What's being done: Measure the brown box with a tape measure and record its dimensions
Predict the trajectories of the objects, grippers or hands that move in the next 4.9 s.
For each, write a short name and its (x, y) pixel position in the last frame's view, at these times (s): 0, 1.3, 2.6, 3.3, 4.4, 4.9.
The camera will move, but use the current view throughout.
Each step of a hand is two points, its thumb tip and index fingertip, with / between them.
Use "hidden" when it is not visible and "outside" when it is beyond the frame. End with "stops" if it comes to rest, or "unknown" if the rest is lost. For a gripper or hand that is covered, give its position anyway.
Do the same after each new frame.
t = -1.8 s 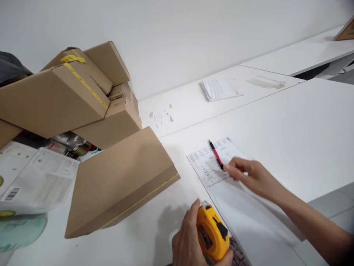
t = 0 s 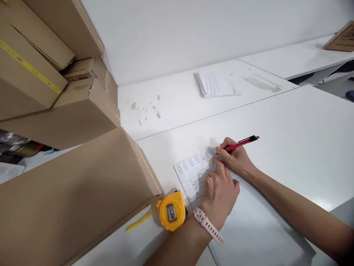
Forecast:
yellow tape measure: (172, 211) (172, 211) (172, 211) (172, 211) (176, 194) (169, 239)
red and black pen: (238, 145) (237, 145) (239, 145) (239, 145) (220, 157) (220, 157)
left hand: (235, 180)/(220, 163) (235, 179)/(220, 163) (236, 179)/(221, 163) (236, 180)/(221, 163) (180, 222)/(183, 198) outside/(174, 241)
right hand: (215, 148)/(224, 153) (216, 149)/(225, 153) (217, 149)/(226, 153) (218, 149)/(227, 153) (229, 154)/(221, 151) unknown

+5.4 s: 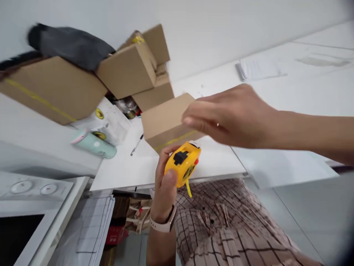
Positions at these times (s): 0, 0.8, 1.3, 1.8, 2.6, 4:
brown cardboard box with yellow tape: (169, 124) (169, 124) (169, 124) (169, 124) (169, 124) (182, 106)
yellow tape measure: (183, 163) (122, 131) (127, 131) (126, 130) (186, 149) (160, 131)
left hand: (173, 161)/(180, 148) (117, 121)/(125, 125) (123, 120)/(129, 125) (122, 119)/(129, 124) (172, 137)/(182, 134) (166, 124)/(154, 118)

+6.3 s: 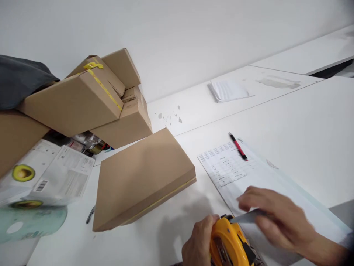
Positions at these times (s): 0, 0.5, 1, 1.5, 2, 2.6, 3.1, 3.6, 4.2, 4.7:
yellow tape measure: (230, 244) (135, 180) (131, 173) stops
red and black pen: (238, 146) (238, 143) (253, 127) (261, 136) (258, 135) (255, 137) stops
right hand: (258, 215)/(239, 202) (230, 141)/(236, 140) (249, 128)/(247, 123) (241, 133)/(238, 137) (236, 138)/(244, 144) (235, 141)/(244, 147) stops

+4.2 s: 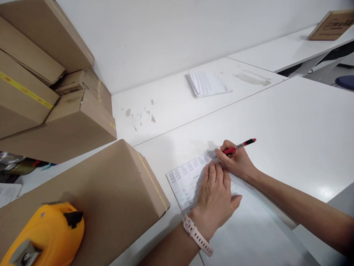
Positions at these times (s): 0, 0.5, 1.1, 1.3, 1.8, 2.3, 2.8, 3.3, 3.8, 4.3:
yellow tape measure: (48, 236) (48, 236) (48, 236) (48, 236) (48, 236) (48, 236) (71, 220) outside outside hidden
red and black pen: (237, 148) (236, 148) (237, 147) (238, 146) (238, 146) (222, 157) (220, 151) stops
right hand: (215, 149)/(225, 156) (215, 150)/(225, 156) (215, 149)/(225, 156) (216, 149)/(226, 156) (216, 149)/(225, 155) (220, 152)/(208, 150) (226, 142)/(219, 137) unknown

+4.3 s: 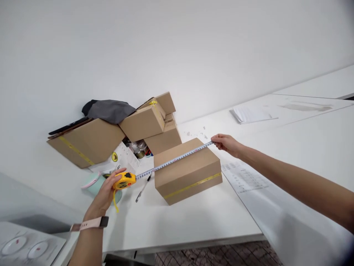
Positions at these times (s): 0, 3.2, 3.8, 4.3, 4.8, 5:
brown cardboard box with yellow tape: (187, 171) (187, 171) (187, 171) (187, 171) (193, 162) (190, 155)
yellow tape measure: (124, 180) (227, 222) (233, 230) (164, 240) (154, 187) (157, 178)
right hand: (208, 138)/(215, 140) (178, 148)/(181, 150) (173, 150)/(180, 151) (212, 146)/(206, 151) (194, 131)/(202, 139) (191, 126)/(197, 134)

